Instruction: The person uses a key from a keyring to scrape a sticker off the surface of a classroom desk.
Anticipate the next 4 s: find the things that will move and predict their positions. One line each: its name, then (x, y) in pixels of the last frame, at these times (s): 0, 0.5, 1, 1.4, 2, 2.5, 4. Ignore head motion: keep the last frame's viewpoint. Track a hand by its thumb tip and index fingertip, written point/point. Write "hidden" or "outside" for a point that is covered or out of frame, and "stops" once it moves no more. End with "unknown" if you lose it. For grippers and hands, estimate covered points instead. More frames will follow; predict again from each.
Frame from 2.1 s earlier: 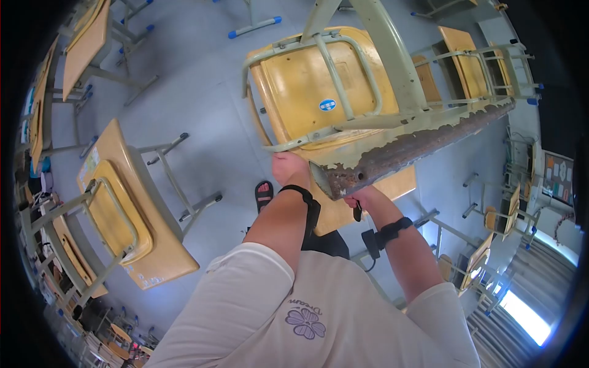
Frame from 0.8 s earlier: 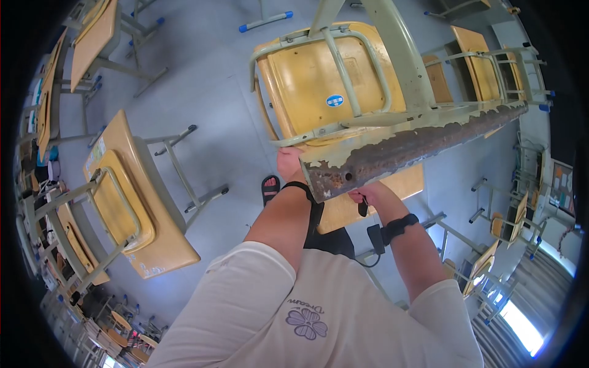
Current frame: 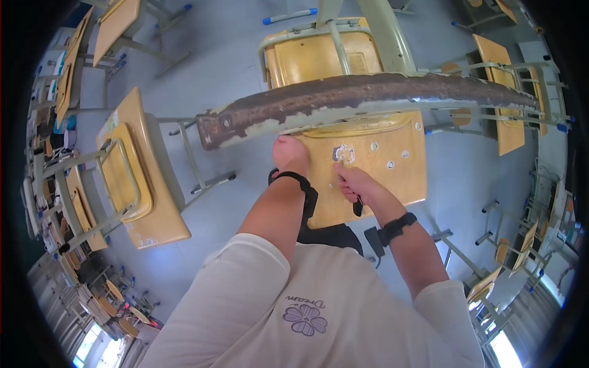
keys on a keyring with black fob: (352, 191) (354, 194) (350, 188) (353, 181) (359, 207) (355, 166) (354, 159)
right hand: (337, 164)/(348, 183) (336, 166)/(349, 184) (331, 157)/(345, 175) (350, 186)/(356, 186) (363, 204)/(367, 210) (356, 161)/(357, 173) (354, 156)/(359, 167)

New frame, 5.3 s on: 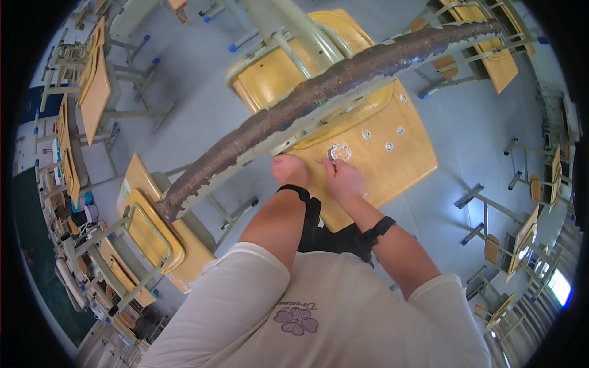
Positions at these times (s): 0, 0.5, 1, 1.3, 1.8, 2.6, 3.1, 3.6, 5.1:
keys on a keyring with black fob: (330, 161) (359, 192) (382, 216) (350, 245) (366, 256) (408, 228) (410, 170) (363, 155) (355, 150)
left hand: (275, 157)/(285, 161) (277, 154)/(288, 155) (271, 173)/(263, 187) (313, 204)/(304, 202) (354, 229)/(338, 237) (287, 182)/(282, 195) (310, 168)/(310, 183) (284, 181)/(286, 191) (279, 168)/(287, 168)
right hand: (329, 158)/(338, 169) (355, 182)/(355, 190) (378, 216)/(378, 218) (346, 248)/(350, 248) (360, 253)/(359, 257) (408, 220)/(404, 220) (410, 171)/(407, 173) (368, 151)/(370, 152) (356, 139)/(368, 140)

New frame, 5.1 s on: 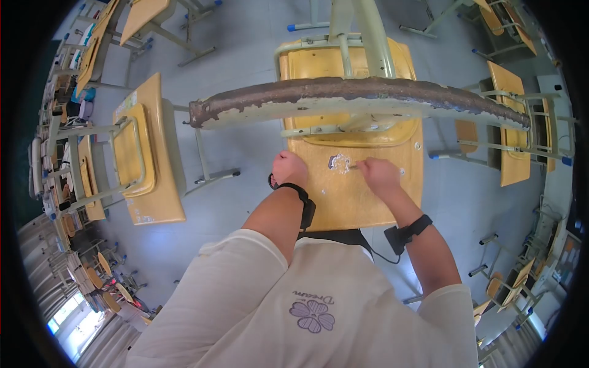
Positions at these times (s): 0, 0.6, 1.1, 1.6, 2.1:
keys on a keyring with black fob: (355, 167) (361, 162) (366, 157) (362, 156) (358, 159)

